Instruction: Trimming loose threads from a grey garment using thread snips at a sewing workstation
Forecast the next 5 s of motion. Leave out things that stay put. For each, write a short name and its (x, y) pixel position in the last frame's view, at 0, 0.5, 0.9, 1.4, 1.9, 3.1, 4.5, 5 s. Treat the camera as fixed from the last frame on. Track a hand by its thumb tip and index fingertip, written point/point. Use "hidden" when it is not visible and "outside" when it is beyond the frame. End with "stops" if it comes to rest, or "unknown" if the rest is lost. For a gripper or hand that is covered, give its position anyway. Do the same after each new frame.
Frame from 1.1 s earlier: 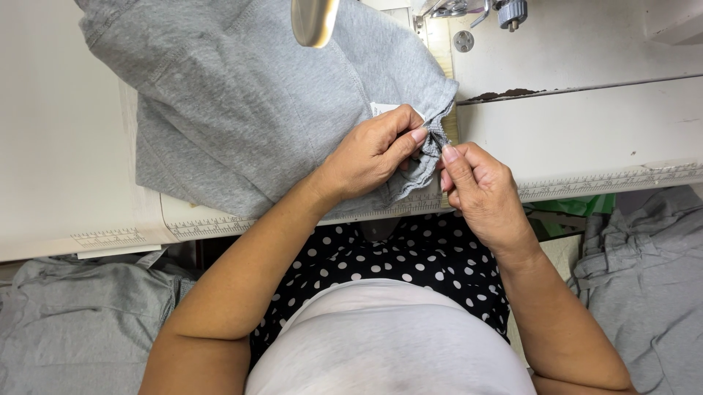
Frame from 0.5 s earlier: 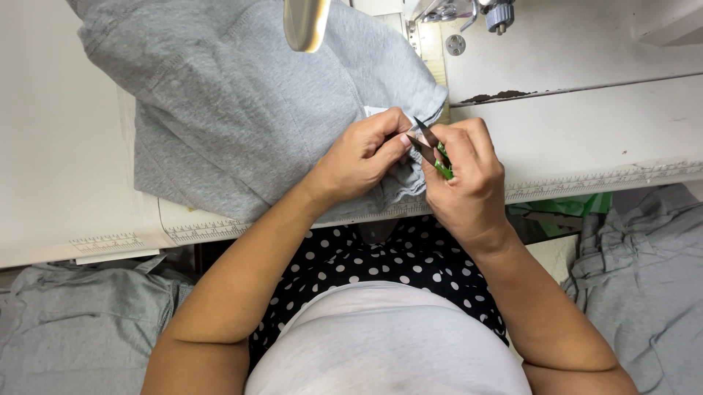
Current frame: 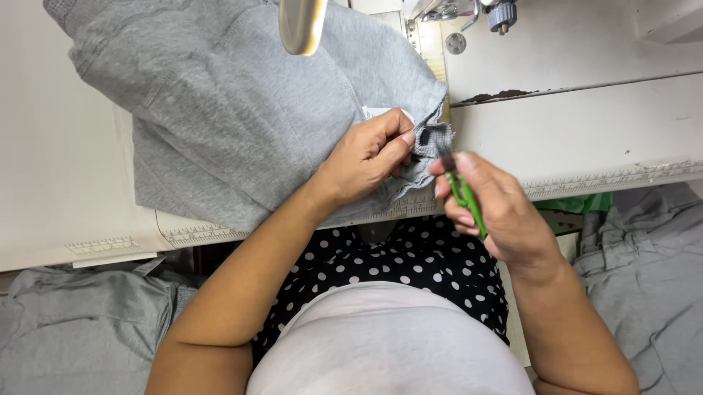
green thread snips: (459, 187) (451, 174) (447, 168) (447, 173) (485, 141) (451, 186) (449, 185) (492, 160)
right hand: (465, 153)/(433, 171) (459, 139)/(430, 172) (453, 143)/(426, 163) (452, 146)/(424, 162) (448, 134)/(467, 102) (455, 151)/(431, 188) (453, 157)/(425, 166) (462, 150)/(469, 134)

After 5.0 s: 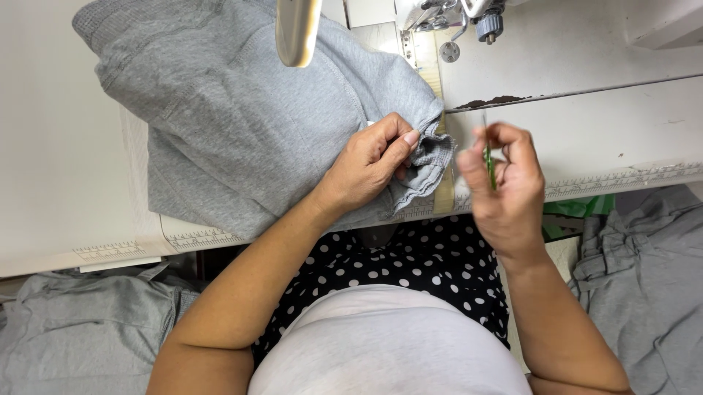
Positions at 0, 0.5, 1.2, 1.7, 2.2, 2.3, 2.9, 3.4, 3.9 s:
green thread snips: (488, 160) (438, 139) (453, 180) (438, 171) (436, 169) (437, 169) (462, 139) (471, 126) (433, 170)
left hand: (417, 137)/(412, 153) (382, 142)/(365, 147) (405, 120)/(400, 129) (409, 121)/(403, 131) (407, 121)/(403, 132) (408, 122)/(404, 132) (406, 124)/(402, 134) (389, 122)/(388, 139) (394, 132)/(392, 145)
right hand: (458, 150)/(466, 135) (415, 129)/(416, 130) (467, 148)/(433, 143) (442, 146)/(421, 167) (440, 146)/(420, 159) (438, 147)/(419, 158) (432, 131)/(446, 106) (450, 118)/(449, 104) (436, 142)/(410, 163)

